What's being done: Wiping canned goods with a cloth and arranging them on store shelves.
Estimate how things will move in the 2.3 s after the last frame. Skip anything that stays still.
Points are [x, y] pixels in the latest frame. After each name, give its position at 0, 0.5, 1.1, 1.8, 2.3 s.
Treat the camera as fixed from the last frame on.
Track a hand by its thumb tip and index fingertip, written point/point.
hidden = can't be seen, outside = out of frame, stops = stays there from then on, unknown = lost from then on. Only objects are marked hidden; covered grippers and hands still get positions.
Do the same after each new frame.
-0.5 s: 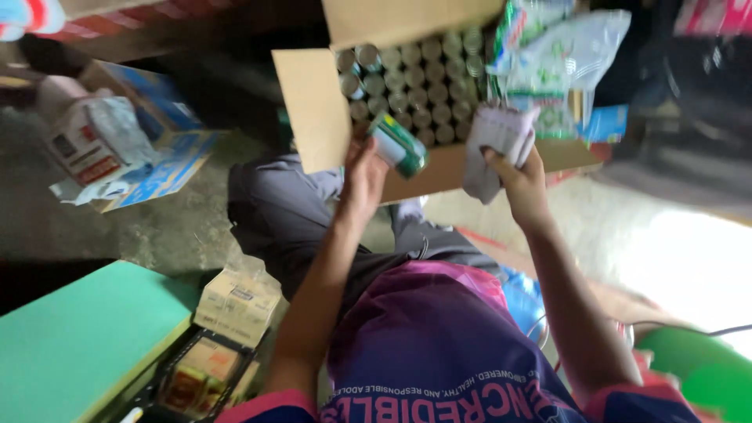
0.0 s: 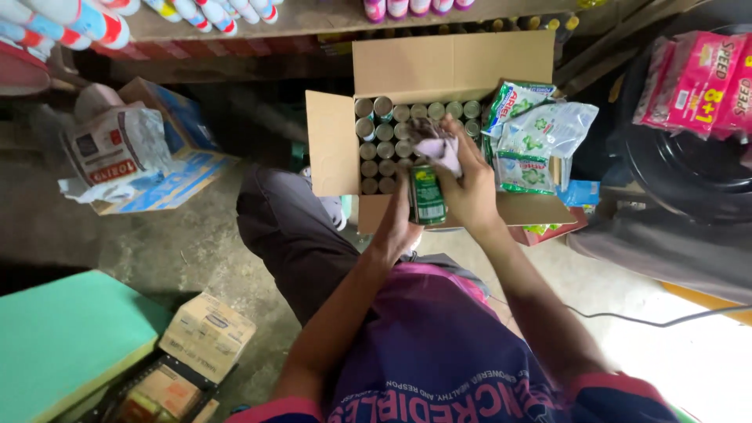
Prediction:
green can: [428, 195] [416, 199] [400, 186] [424, 176] [421, 171]
pale lilac cloth: [436, 146] [423, 167] [408, 227] [444, 136] [444, 139]
left hand: [397, 181]/[428, 171] [395, 158]/[426, 154] [390, 179]/[410, 169] [395, 152]/[420, 147] [398, 150]/[420, 143]
right hand: [437, 179]/[440, 138] [432, 199]/[432, 160] [419, 233]/[409, 205] [433, 174]/[440, 140] [435, 169]/[438, 138]

